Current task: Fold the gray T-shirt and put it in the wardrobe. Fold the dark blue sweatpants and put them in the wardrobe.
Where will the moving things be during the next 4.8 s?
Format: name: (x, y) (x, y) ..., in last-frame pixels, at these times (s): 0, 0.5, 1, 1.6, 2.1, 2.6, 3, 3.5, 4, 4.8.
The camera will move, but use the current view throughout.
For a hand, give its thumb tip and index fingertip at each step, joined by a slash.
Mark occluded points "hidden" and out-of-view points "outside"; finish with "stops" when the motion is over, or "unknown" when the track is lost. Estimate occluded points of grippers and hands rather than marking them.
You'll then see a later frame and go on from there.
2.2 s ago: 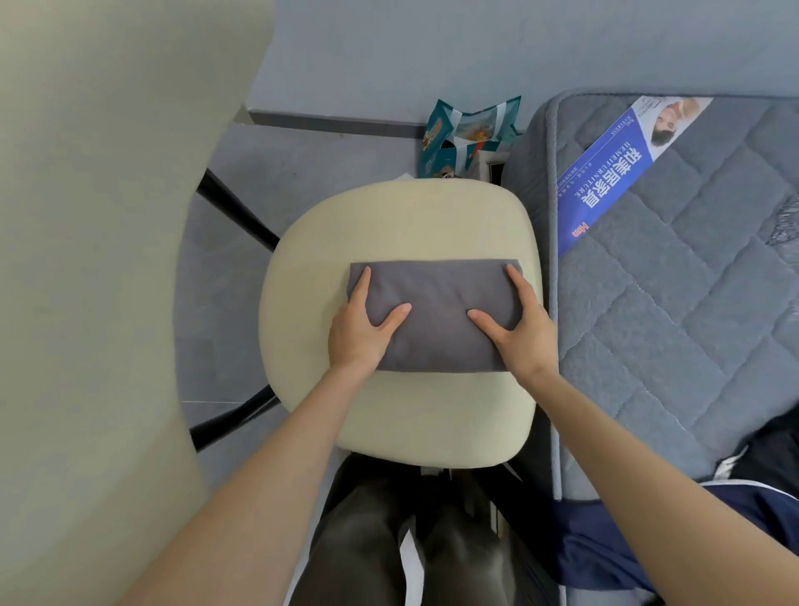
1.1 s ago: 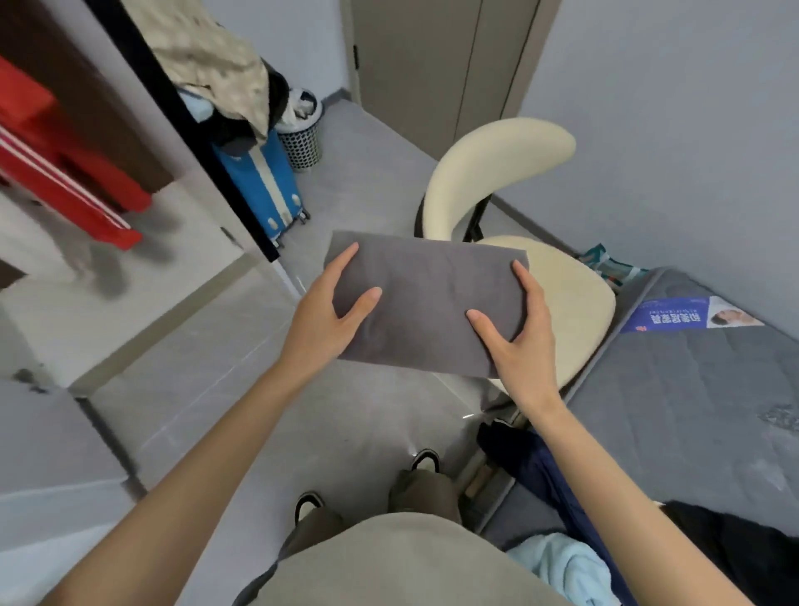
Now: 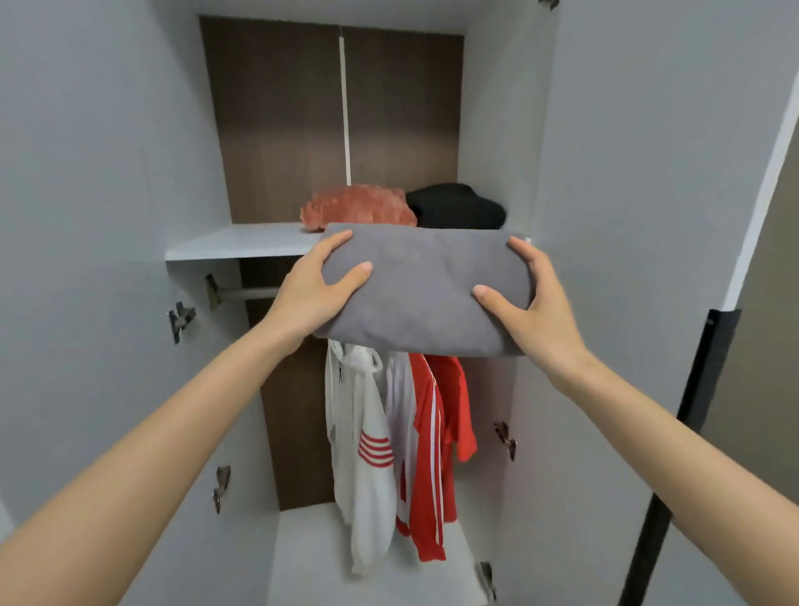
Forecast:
gray T-shirt: (424, 290) (342, 161) (259, 186) (253, 213) (260, 210) (260, 210) (260, 210) (260, 210) hidden hidden
left hand: (367, 256)/(351, 224) (298, 159)/(282, 140) (226, 185)/(210, 166) (243, 211)/(243, 211) (242, 191)/(242, 176) (306, 200)/(304, 181) (353, 242)/(355, 221) (477, 419)/(490, 387) outside unknown
right hand: (474, 286)/(508, 237) (371, 163)/(388, 132) (290, 200)/(297, 167) (274, 219)/(275, 214) (282, 207)/(276, 197) (357, 218)/(350, 212) (413, 265)/(405, 259) (566, 470)/(551, 453) outside unknown

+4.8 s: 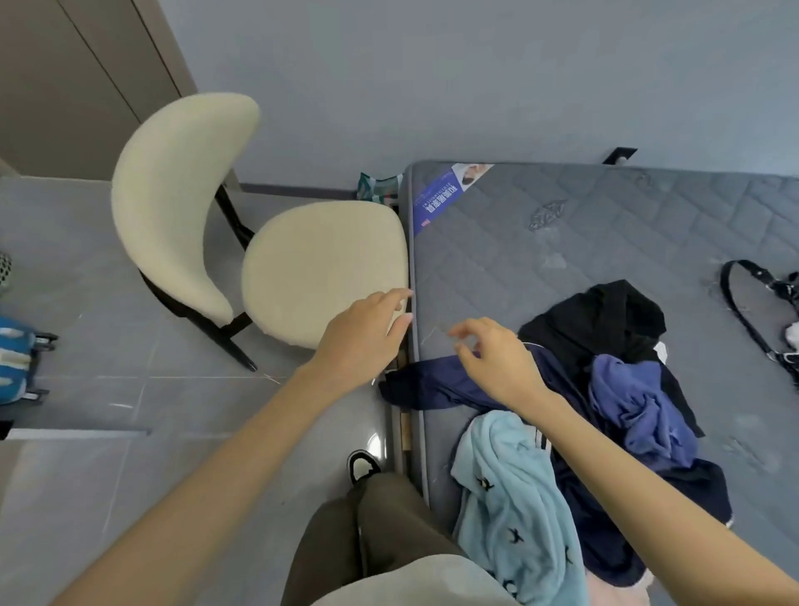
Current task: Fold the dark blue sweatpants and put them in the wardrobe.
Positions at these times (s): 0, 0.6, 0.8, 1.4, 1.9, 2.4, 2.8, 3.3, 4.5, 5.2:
dark blue sweatpants with white stripes: (568, 400) (568, 400) (548, 403) (491, 432) (418, 470) (267, 524) outside outside outside outside
left hand: (405, 307)/(410, 284) (471, 381)/(473, 361) (479, 407)/(480, 378) (404, 363)/(410, 374) (258, 398)/(249, 394) (190, 597)/(56, 565) outside outside outside unknown
right hand: (461, 341)/(450, 331) (512, 408)/(511, 392) (522, 405)/(519, 399) (500, 393)/(497, 387) (404, 353)/(405, 371) (99, 389)/(87, 386) (41, 565)/(60, 590) outside outside outside

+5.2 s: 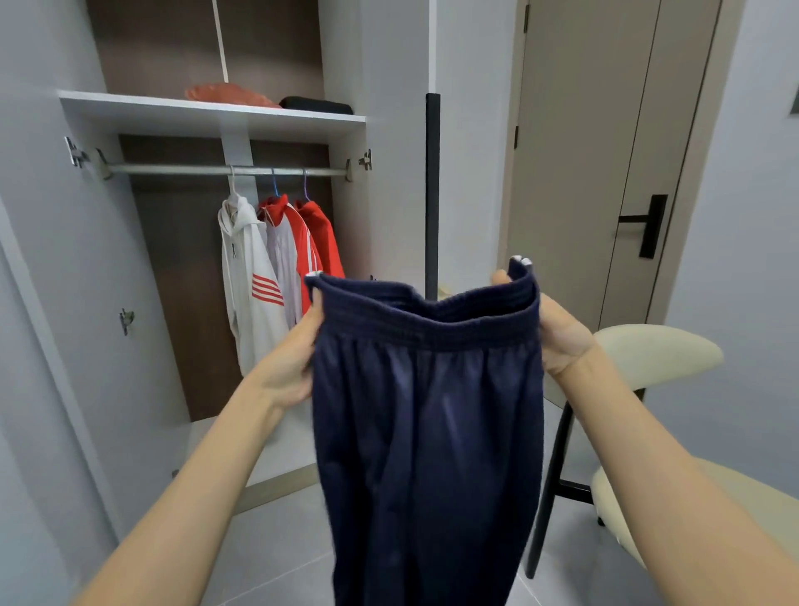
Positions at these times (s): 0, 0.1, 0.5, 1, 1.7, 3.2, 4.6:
dark blue sweatpants with white stripes: (427, 444) (406, 462) (429, 467) (439, 470) (444, 468) (487, 398) (660, 280)
left hand: (338, 291)/(367, 300) (350, 316)/(366, 336) (422, 327)/(430, 318) (439, 335)/(440, 289) (431, 338)/(439, 312) (482, 303)/(484, 295) (662, 181)/(673, 179)
right hand: (486, 283)/(496, 293) (474, 293)/(465, 298) (441, 299)/(427, 310) (441, 317)/(455, 320) (452, 331)/(462, 332) (517, 319)/(519, 318) (745, 185)/(736, 192)

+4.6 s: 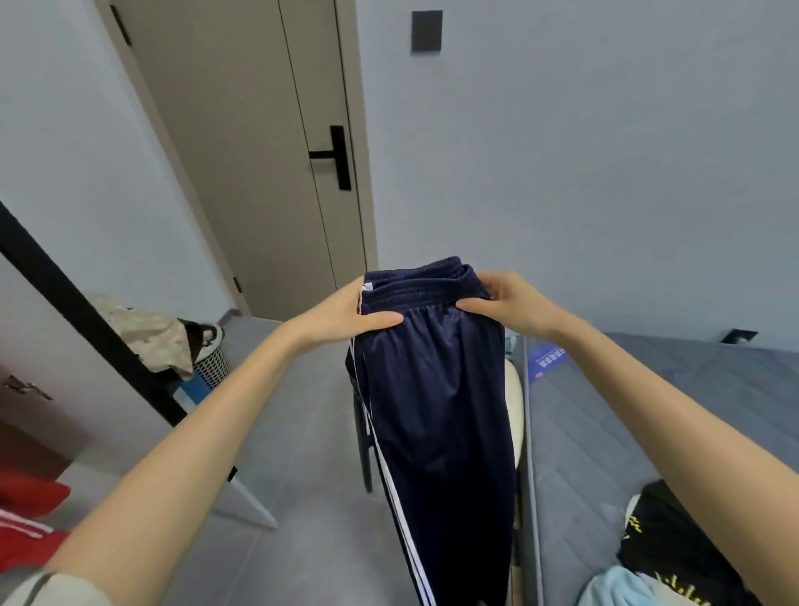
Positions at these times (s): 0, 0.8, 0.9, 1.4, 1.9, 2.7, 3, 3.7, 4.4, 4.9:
dark blue sweatpants with white stripes: (439, 431) (470, 304) (468, 301) (462, 277) (459, 329) (464, 377) (460, 376) (459, 386) (465, 397) (466, 383)
left hand: (404, 315)/(403, 285) (455, 222)/(448, 212) (454, 218)/(445, 210) (460, 202)/(458, 197) (453, 286)/(452, 279) (448, 374)/(428, 375) (452, 367)/(447, 368) (446, 363)/(436, 364) (453, 388)/(440, 392) (452, 357)/(449, 357)
right hand: (460, 300)/(452, 294) (501, 224)/(498, 225) (498, 220)/(495, 221) (499, 210)/(493, 210) (499, 291)/(488, 286) (475, 378)/(490, 374) (475, 364)/(477, 363) (477, 364)/(504, 373) (482, 389)/(499, 387) (484, 364)/(487, 364)

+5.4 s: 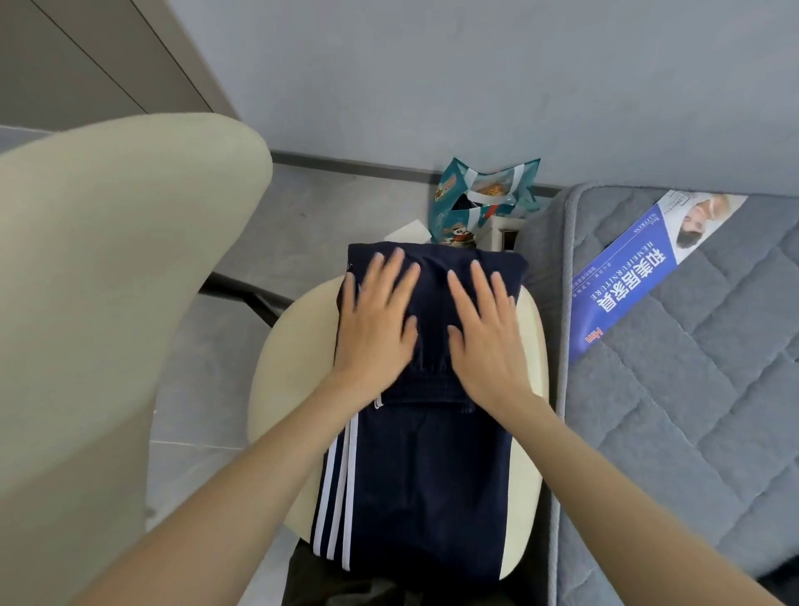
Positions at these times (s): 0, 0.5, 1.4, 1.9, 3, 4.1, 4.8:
dark blue sweatpants with white stripes: (424, 406) (420, 399) (431, 353) (428, 413) (422, 412) (427, 398) (444, 387)
left hand: (412, 312)/(411, 257) (393, 282)/(394, 251) (388, 167)/(412, 145) (357, 344)/(383, 344) (408, 338)/(410, 294) (414, 249)/(399, 238) (317, 427)/(349, 403)
right hand: (453, 324)/(453, 268) (472, 293)/(468, 254) (554, 188)/(536, 169) (521, 385)/(492, 357) (438, 353)/(446, 308) (501, 277)/(509, 250) (478, 467)/(461, 429)

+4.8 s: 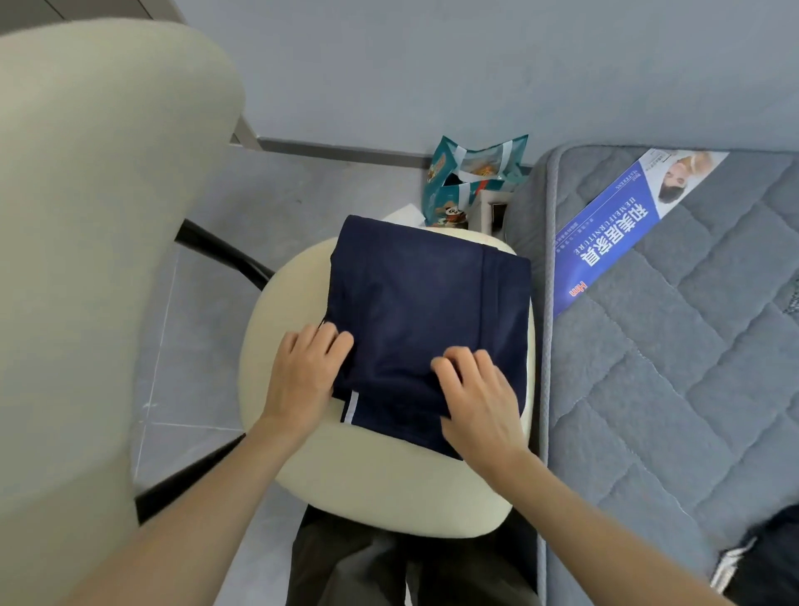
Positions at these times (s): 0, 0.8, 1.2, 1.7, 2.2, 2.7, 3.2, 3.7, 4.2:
dark blue sweatpants with white stripes: (427, 335) (413, 337) (417, 333) (411, 363) outside hidden hidden hidden hidden
left hand: (302, 376)/(333, 352) (392, 308)/(386, 267) (396, 305)/(348, 256) (382, 320)/(339, 282) outside/(202, 535) unknown
right hand: (462, 413)/(443, 374) (433, 339)/(462, 300) (440, 333)/(512, 316) (440, 336)/(493, 292) (480, 583)/(578, 477) unknown

